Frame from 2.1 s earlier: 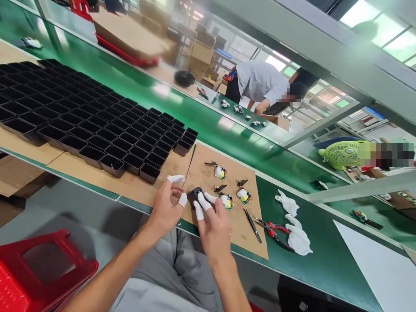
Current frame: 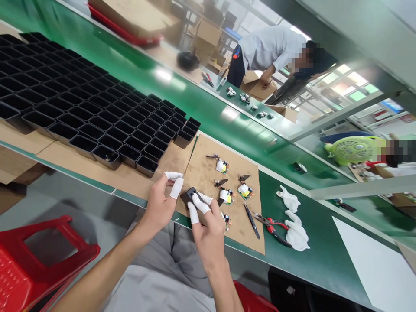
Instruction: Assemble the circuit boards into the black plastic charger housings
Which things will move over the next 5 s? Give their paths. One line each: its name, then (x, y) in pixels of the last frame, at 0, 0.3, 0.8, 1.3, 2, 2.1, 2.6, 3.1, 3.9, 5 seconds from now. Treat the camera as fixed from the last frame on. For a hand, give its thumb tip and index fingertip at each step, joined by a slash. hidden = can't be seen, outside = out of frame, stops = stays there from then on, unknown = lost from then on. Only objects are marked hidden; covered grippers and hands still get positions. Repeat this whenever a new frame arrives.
assembled black charger: (189, 197) (204, 196) (226, 209) (197, 199) (250, 189) (243, 185) (253, 143) (241, 141) (237, 137) (240, 125)
left hand: (181, 179)/(183, 180) (179, 179)/(182, 180) (179, 181)/(181, 181) (177, 181)/(178, 180) (179, 189)/(179, 186) (179, 191)/(178, 186) unknown
right hand: (195, 207)/(190, 196) (204, 208)/(202, 196) (232, 208)/(223, 195) (202, 209)/(200, 200) (262, 198)/(252, 188) (257, 190)/(251, 181) (252, 139)/(254, 137) (253, 156)/(258, 150) (289, 203)/(290, 195) (261, 196)/(254, 195)

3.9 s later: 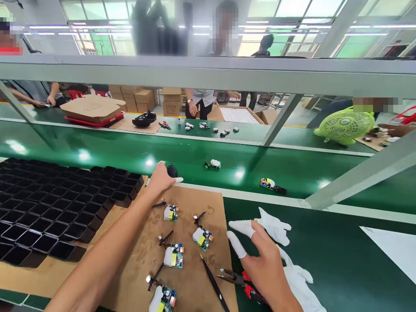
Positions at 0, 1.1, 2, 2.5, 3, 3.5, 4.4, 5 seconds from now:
assembled black charger: (172, 172) (127, 173) stops
black plastic charger housing: (123, 198) (123, 198) (123, 200) (163, 217) (169, 251) stops
circuit board with black plug cover: (171, 212) (171, 212) (206, 216) (203, 228) (190, 238) (176, 250) stops
left hand: (178, 176)/(168, 167) (162, 222)/(164, 200) (129, 209)/(135, 210) (163, 227)/(159, 209) (167, 259)/(172, 225) (169, 258)/(174, 226) (168, 259)/(175, 227) (170, 260)/(175, 230)
right hand: (231, 233)/(227, 223) (204, 233)/(198, 234) (196, 228)/(202, 212) (199, 239)/(205, 217) unknown

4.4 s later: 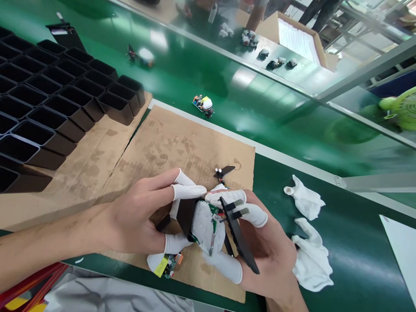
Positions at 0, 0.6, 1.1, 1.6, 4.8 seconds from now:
left hand: (190, 229)/(218, 197) (191, 231)/(213, 198) (188, 227)/(211, 196) (193, 233)/(213, 200) (195, 242)/(213, 209)
right hand: (202, 248)/(230, 204) (195, 253)/(214, 204) (194, 248)/(211, 202) (191, 246)/(208, 207) (196, 256)/(208, 210)

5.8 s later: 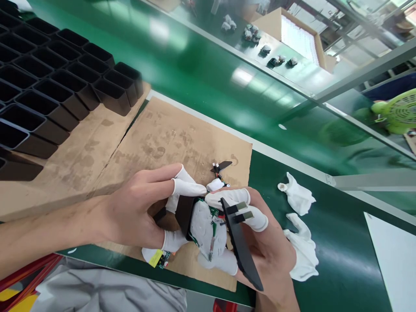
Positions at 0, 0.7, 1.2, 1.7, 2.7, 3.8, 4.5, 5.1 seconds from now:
black plastic charger housing: (186, 217) (186, 216) (186, 216) (185, 216) (195, 209) outside hidden outside
circuit board with black plug cover: (212, 230) (206, 228) (206, 225) (201, 221) (200, 210) outside hidden outside
left hand: (188, 232)/(209, 198) (189, 230)/(203, 208) (191, 232)/(193, 212) (190, 236)/(201, 207) (190, 223)/(200, 203) (159, 302)/outside unknown

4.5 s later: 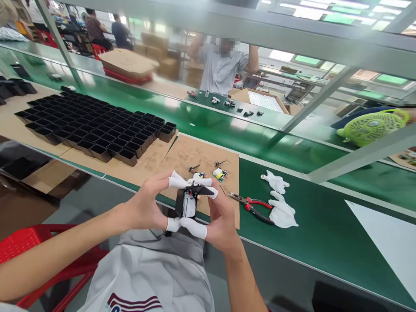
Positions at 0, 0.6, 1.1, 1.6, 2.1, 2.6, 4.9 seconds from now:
black plastic charger housing: (184, 203) (199, 202) (212, 198) (197, 193) (179, 183) (187, 185) (191, 192)
circuit board with black plug cover: (190, 204) (211, 206) (224, 202) (209, 197) (189, 186) (197, 191) hidden
left hand: (181, 214)/(190, 191) (200, 215)/(212, 192) (212, 213)/(223, 188) (196, 207)/(205, 185) (181, 189)/(186, 179) (190, 193)/(191, 182) (195, 212)/(200, 179)
right hand: (177, 223)/(188, 188) (207, 228)/(208, 194) (221, 218)/(225, 189) (206, 208)/(210, 184) (188, 199)/(207, 172) (197, 190)/(197, 189) unknown

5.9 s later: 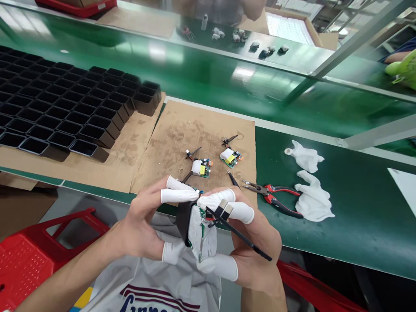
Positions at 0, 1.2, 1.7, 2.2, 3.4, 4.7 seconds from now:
black plastic charger housing: (185, 222) (184, 222) (184, 222) (183, 225) (190, 212) (191, 215)
circuit board with black plug cover: (203, 231) hidden hidden (199, 233) (193, 210) (194, 216)
left hand: (194, 254)/(198, 198) (196, 253)/(197, 197) (197, 254)/(199, 200) (195, 259)/(198, 201) (188, 227)/(193, 196) (193, 235)/(193, 196)

